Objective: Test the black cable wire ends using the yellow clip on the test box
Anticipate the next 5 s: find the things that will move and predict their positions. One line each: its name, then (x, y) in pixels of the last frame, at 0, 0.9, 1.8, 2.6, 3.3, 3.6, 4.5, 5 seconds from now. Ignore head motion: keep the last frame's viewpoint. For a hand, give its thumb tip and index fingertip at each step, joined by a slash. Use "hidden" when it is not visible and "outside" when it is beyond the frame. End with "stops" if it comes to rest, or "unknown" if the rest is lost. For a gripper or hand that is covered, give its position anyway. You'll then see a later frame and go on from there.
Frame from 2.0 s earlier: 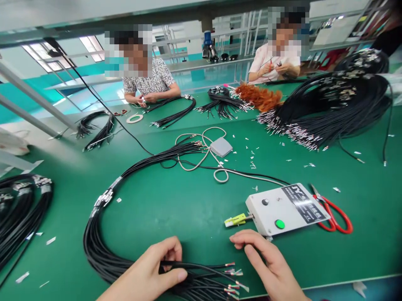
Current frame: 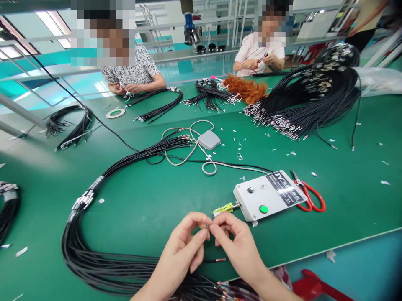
black cable with stripped ends: (132, 256) (139, 261) (145, 247) (148, 246) (138, 216) stops
black cable with stripped ends: (207, 261) (207, 261) (207, 261) (207, 261) (157, 262) (148, 262) (149, 262) (153, 258)
left hand: (209, 225)/(210, 224) (212, 218)/(206, 227) (211, 203)/(208, 211) (207, 206)/(206, 212) (208, 251)/(213, 254) (206, 235)/(207, 238) (206, 235)/(207, 237) (207, 231)/(210, 239)
right hand: (209, 224)/(211, 234) (232, 211)/(225, 206) (228, 200)/(227, 206) (270, 218)/(264, 221) (243, 247)/(233, 244) (217, 225)/(213, 227) (208, 230)/(209, 236) (212, 230)/(214, 240)

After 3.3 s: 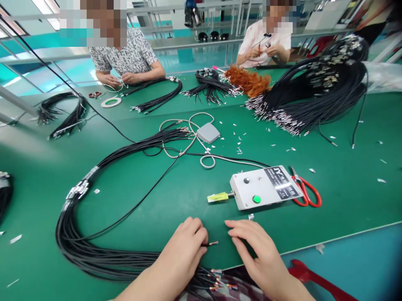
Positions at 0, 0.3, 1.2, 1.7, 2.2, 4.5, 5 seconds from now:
black cable with stripped ends: (151, 253) (141, 254) (142, 254) (147, 250) (148, 247) (120, 173) (151, 196)
left hand: (203, 243)/(208, 246) (201, 228)/(202, 231) (202, 228)/(203, 230) (202, 225)/(206, 232) (204, 217)/(205, 229) (133, 189)/(132, 194) (199, 233)/(205, 234)
right hand: (237, 241)/(228, 237) (213, 219)/(209, 220) (204, 223)/(204, 229) (208, 223)/(210, 233) (217, 215)/(214, 217) unknown

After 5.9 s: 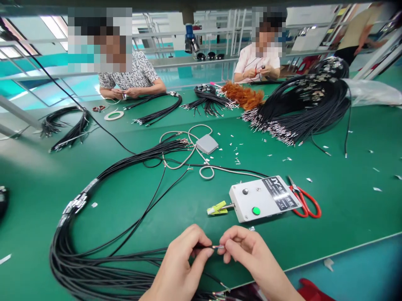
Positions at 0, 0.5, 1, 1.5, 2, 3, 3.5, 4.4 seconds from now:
black cable with stripped ends: (151, 250) (151, 259) (151, 262) (151, 260) (149, 262) (140, 258) (145, 260) (150, 262)
left hand: (209, 245)/(209, 255) (206, 243)/(205, 258) (206, 242)/(206, 254) (205, 240)/(204, 252) (204, 242)/(201, 254) (211, 255)/(201, 257) (216, 245)/(215, 239) (210, 232)/(208, 241)
right hand: (223, 240)/(220, 248) (219, 243)/(218, 248) (216, 240)/(214, 242) (217, 237)/(212, 240) (210, 243)/(213, 250) (209, 257)/(209, 263) (208, 242)/(213, 253) (216, 238)/(216, 238)

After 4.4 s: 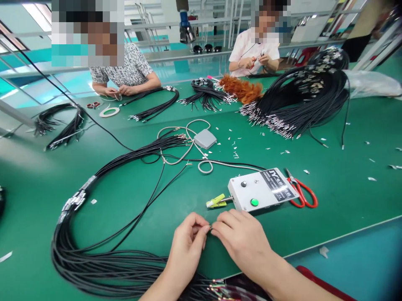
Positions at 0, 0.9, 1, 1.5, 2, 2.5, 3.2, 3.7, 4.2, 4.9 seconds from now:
black cable with stripped ends: (151, 254) (150, 247) (151, 247) (152, 246) (150, 247) (154, 245) (140, 258) (130, 216) (138, 214) (138, 214)
left hand: (209, 225)/(208, 233) (203, 206)/(203, 213) (203, 205)/(204, 212) (204, 205)/(205, 212) (204, 205)/(204, 212) (205, 204)/(203, 211) (196, 209)/(193, 213) (144, 183)/(140, 198) (163, 246)/(173, 244) (207, 235)/(211, 241)
right hand: (215, 230)/(215, 230) (222, 201)/(223, 204) (222, 201)/(223, 204) (222, 203)/(222, 205) (223, 200)/(222, 204) (264, 208)/(257, 204) (261, 227)/(253, 225) unknown

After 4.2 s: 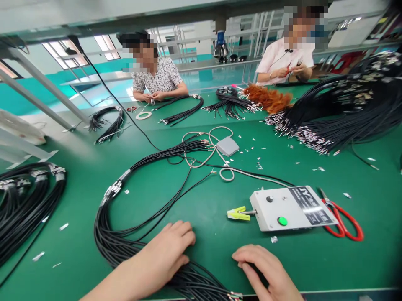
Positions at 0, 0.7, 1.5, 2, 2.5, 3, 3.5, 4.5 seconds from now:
black cable with stripped ends: hidden (173, 233) (175, 251) (174, 252) (174, 255) (173, 254) (167, 251) (169, 244)
left hand: (184, 243)/(193, 244) (230, 242)/(234, 248) (228, 242)/(229, 260) (229, 241)/(229, 257) (238, 241)/(235, 244) (227, 237)/(229, 249) (224, 225)/(226, 237) (225, 210)/(226, 218)
right hand: (247, 261)/(237, 260) (241, 278)/(232, 277) (241, 238)/(237, 238) (239, 238)/(234, 240) (231, 237)/(235, 249) (246, 242)/(240, 246) (245, 221)/(245, 222) (257, 213)/(253, 206)

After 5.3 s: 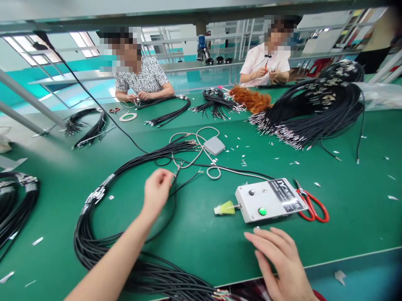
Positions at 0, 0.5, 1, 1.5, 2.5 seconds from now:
black cable with stripped ends: (165, 226) (154, 211) stops
black cable with stripped ends: hidden hidden (163, 246) (165, 247) (164, 258)
left hand: (172, 171)/(173, 177) (149, 271)/(160, 275) (219, 245)/(224, 251) (221, 241)/(223, 252) (219, 235)/(219, 245)
right hand: (264, 250)/(251, 239) (249, 250)/(239, 242) (235, 236)/(229, 235) (232, 236)/(229, 233) (224, 237)/(226, 247)

